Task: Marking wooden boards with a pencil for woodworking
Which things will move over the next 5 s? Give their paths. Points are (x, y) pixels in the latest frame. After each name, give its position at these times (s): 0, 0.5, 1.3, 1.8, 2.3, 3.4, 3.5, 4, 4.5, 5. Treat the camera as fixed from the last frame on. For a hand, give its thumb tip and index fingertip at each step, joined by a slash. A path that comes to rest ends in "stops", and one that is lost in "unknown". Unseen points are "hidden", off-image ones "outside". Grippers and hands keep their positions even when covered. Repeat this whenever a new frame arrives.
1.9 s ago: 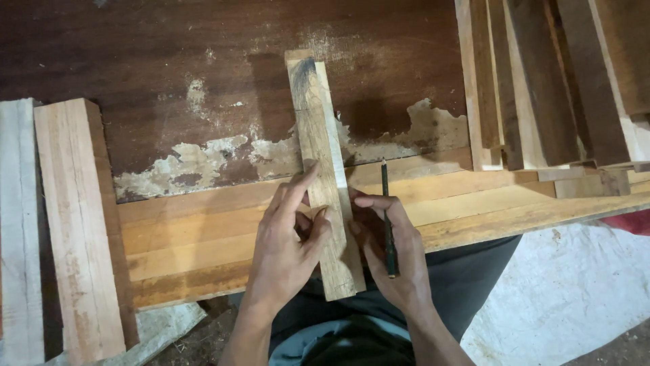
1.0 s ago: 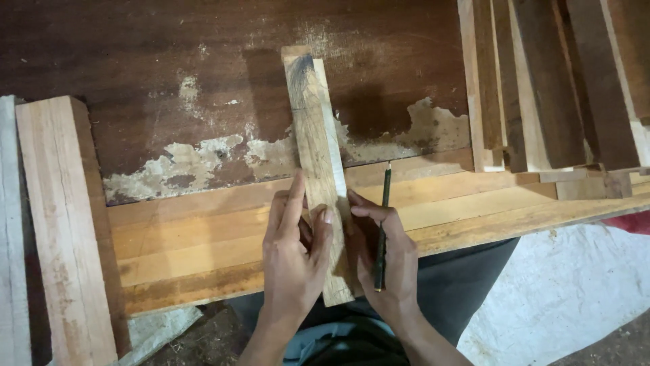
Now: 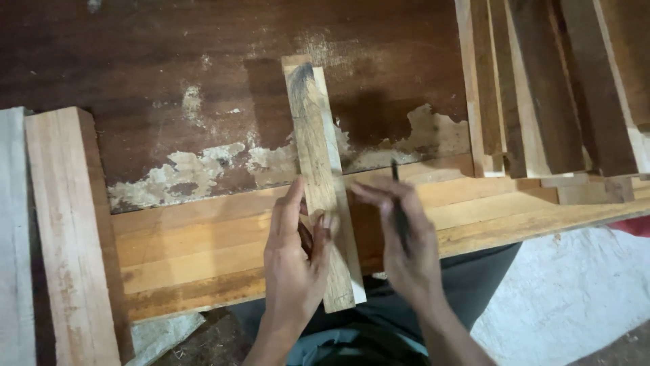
dark green pencil: (400, 207) (380, 209) (419, 304) (399, 261) (458, 337) (442, 356) (459, 323) (411, 297) (419, 268) (387, 261)
wooden guide strip with dark stain: (320, 187) (321, 196) (320, 196) (318, 198) (320, 196) (318, 194) (320, 196) (320, 195) (322, 198) (328, 212)
pale whitish board: (337, 188) (336, 196) (339, 197) (337, 199) (338, 196) (336, 195) (339, 197) (337, 195) (340, 198) (345, 212)
left hand: (322, 222)/(298, 177) (324, 232)/(298, 185) (319, 246)/(301, 187) (324, 243)/(299, 189) (327, 238)/(300, 190) (325, 234)/(301, 190) (326, 237)/(301, 191) (326, 234)/(302, 187) (328, 233)/(302, 190) (330, 248)/(309, 204)
right hand: (383, 203)/(369, 184) (358, 204)/(346, 183) (389, 286)/(366, 282) (369, 248)/(356, 234) (421, 319)/(388, 308) (398, 346)/(383, 347) (413, 296)/(391, 289) (379, 276)/(361, 265) (395, 252)/(375, 235) (363, 256)/(363, 242)

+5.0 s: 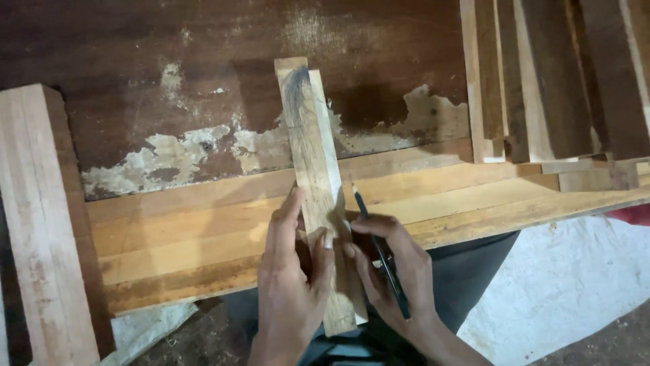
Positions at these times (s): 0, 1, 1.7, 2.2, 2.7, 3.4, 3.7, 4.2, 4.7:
dark green pencil: (380, 249) (378, 255) (399, 181) (418, 289) (386, 190) (399, 205) (413, 273) (393, 209) (370, 236)
wooden guide strip with dark stain: (318, 198) (320, 215) (323, 225) (319, 216) (321, 221) (321, 222) (319, 218) (323, 223) (324, 239)
pale whitish board: (336, 198) (340, 216) (341, 226) (338, 217) (340, 223) (341, 224) (338, 219) (341, 224) (343, 238)
left hand: (321, 236)/(298, 189) (312, 183)/(296, 133) (317, 201)/(318, 166) (316, 192)/(319, 152) (315, 197)/(317, 151) (315, 198)/(317, 151) (312, 198)/(317, 154) (315, 196)/(316, 153) (318, 209)/(317, 168)
right hand: (355, 244)/(355, 229) (351, 250)/(359, 234) (364, 173)/(351, 162) (375, 264)/(355, 270) (353, 178)/(340, 167) (364, 193)/(351, 182) (369, 253)/(353, 248) (367, 202)/(359, 171) (370, 248)/(349, 199)

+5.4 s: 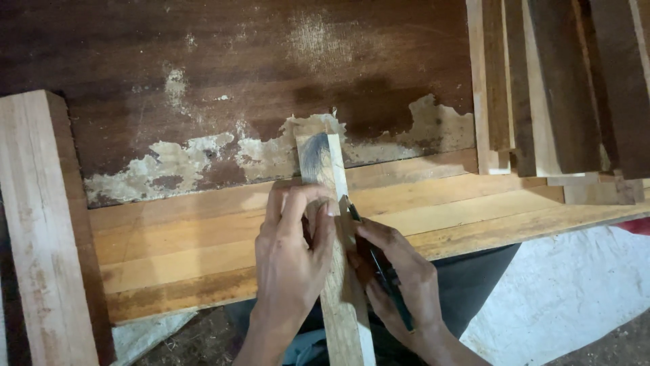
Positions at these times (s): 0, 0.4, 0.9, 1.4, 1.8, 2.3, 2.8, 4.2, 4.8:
dark green pencil: (381, 264) (401, 179) (391, 178) (405, 193) (389, 191) (440, 266) (381, 167) (385, 281) (381, 287)
wooden guide strip with dark stain: (328, 264) (329, 265) (331, 261) (331, 261) (330, 261) (330, 264) (330, 266) (329, 270) (287, 233)
left hand: (328, 209)/(329, 197) (322, 218)/(320, 170) (321, 219)/(321, 173) (324, 216)/(322, 178) (321, 217)/(319, 170) (303, 247)/(319, 167) (322, 210)/(319, 172) (325, 219)/(316, 176) (283, 195)/(263, 156)
right hand: (370, 272)/(358, 228) (379, 167)/(357, 156) (363, 162)/(342, 157) (380, 179)/(358, 166) (362, 178)/(346, 166) (405, 244)/(374, 238) (351, 154)/(338, 140) (370, 274)/(361, 244) (353, 285)/(361, 245)

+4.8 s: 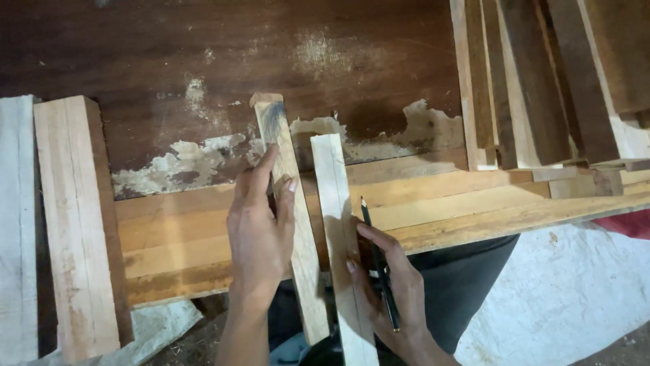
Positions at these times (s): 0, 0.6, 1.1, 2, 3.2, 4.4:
dark green pencil: (379, 264) (382, 254) (393, 265) (188, 251) (178, 226) outside
wooden guide strip with dark stain: (292, 222) (294, 215) (292, 205) stops
pale whitish board: (342, 254) (342, 255) (347, 238) (160, 224) (133, 210) (170, 165)
left hand: (289, 183)/(271, 148) (303, 187)/(287, 163) (352, 243)/(325, 194) (151, 233)/(108, 181) (171, 248)/(123, 195) outside/(649, 43)
right hand: (353, 264)/(360, 226) (364, 254)/(362, 216) (365, 258)/(380, 226) (178, 263)/(176, 197) (143, 230)/(149, 201) outside

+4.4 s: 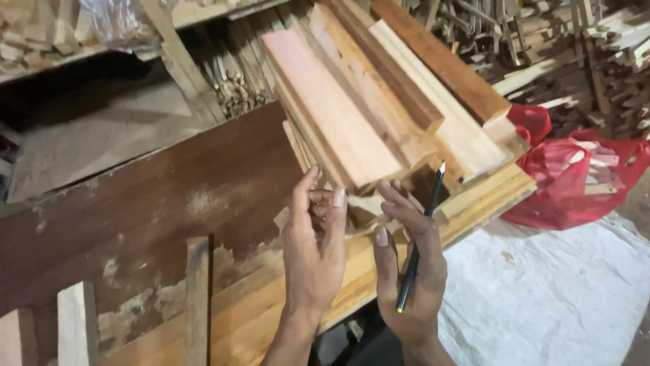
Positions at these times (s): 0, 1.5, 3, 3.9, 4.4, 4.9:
dark green pencil: (421, 237) (364, 236) (250, 343) (268, 343) (266, 341) (264, 340)
wooden guide strip with dark stain: (197, 341) (197, 341) (192, 347) (217, 299) stops
pinkish wooden board: (330, 107) (271, 195) (187, 308) (213, 302) stops
right hand: (385, 230)/(383, 211) (321, 288)/(327, 267) (235, 362)/(216, 343) (261, 362)/(234, 342) (262, 354)/(233, 344) (256, 353)/(230, 342)

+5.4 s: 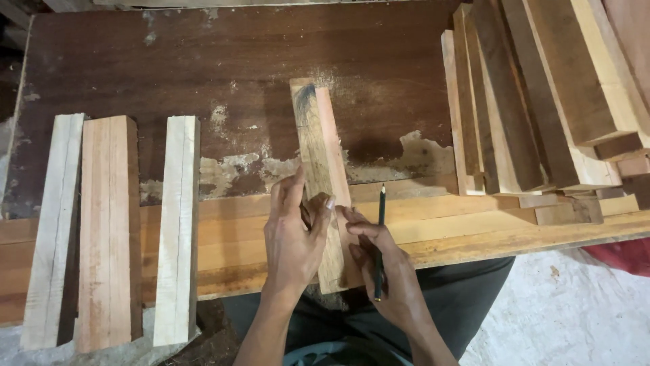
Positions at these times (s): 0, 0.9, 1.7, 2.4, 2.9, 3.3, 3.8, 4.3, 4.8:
dark green pencil: (380, 242) (386, 237) (386, 236) (410, 240) (396, 231) (391, 234) (407, 241) (402, 282) (388, 232)
left hand: (331, 201)/(302, 163) (329, 203)/(303, 163) (326, 201)/(304, 165) (326, 201)/(321, 171) stops
right hand: (364, 253)/(346, 233) (362, 246)/(354, 228) (373, 250)/(355, 215) (397, 232)/(377, 223) (379, 223)/(364, 216) (371, 226)/(360, 224) (392, 233)/(375, 232) (381, 270)/(364, 264) (371, 226)/(358, 217)

